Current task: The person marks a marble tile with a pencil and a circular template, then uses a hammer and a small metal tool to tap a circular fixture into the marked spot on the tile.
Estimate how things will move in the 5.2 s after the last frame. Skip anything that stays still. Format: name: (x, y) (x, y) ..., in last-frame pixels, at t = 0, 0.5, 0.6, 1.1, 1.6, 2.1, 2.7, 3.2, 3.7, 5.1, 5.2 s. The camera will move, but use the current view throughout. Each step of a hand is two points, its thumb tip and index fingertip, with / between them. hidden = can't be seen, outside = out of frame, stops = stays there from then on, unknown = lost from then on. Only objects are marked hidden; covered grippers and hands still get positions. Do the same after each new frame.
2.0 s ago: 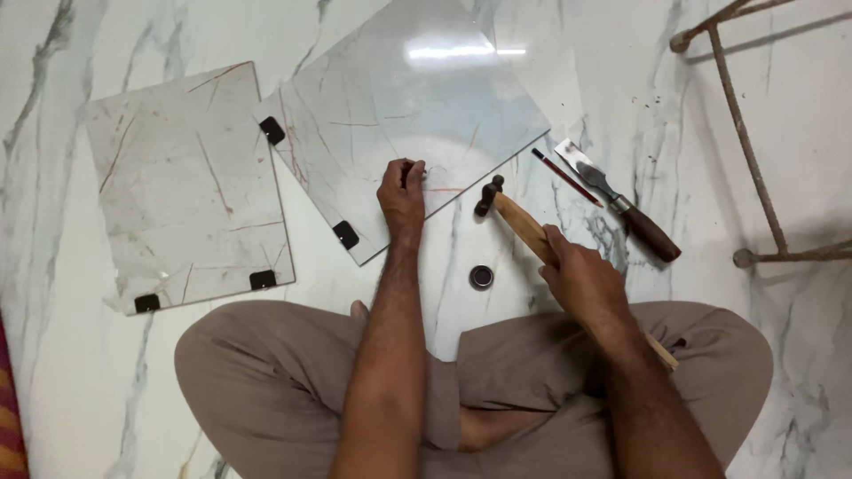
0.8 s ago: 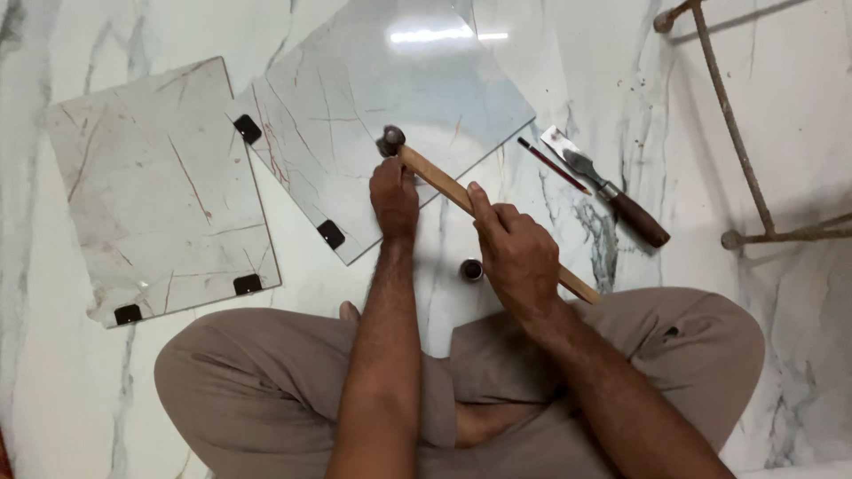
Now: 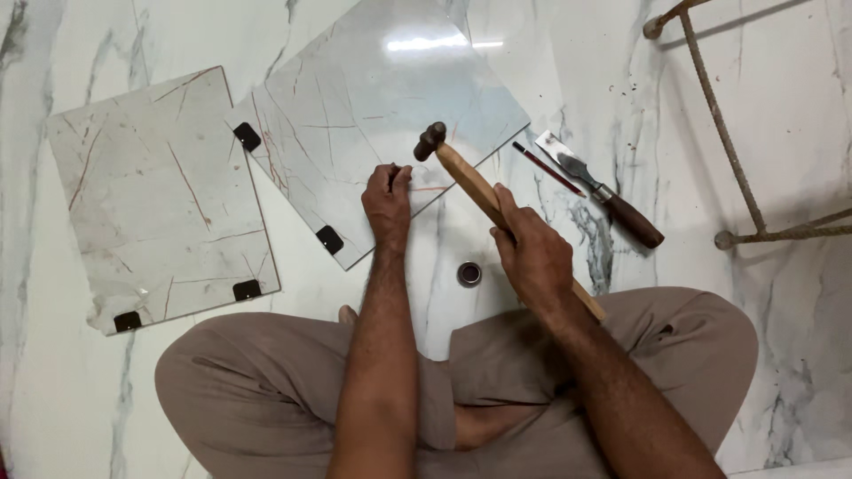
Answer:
ball-peen hammer with wooden handle: (495, 210) (471, 203) (470, 201) (497, 211) (481, 212) (494, 216) (496, 212) (475, 207) (496, 216) (489, 213) (483, 208)
right hand: (494, 232)/(501, 184) (481, 224)/(473, 186) (481, 228)/(476, 190) (497, 230)/(502, 183) (488, 225)/(476, 186) (494, 230)/(492, 186) (494, 229)/(499, 183) (485, 232)/(482, 194) (495, 234)/(496, 188) (490, 232)/(491, 189) (488, 231)/(487, 192)

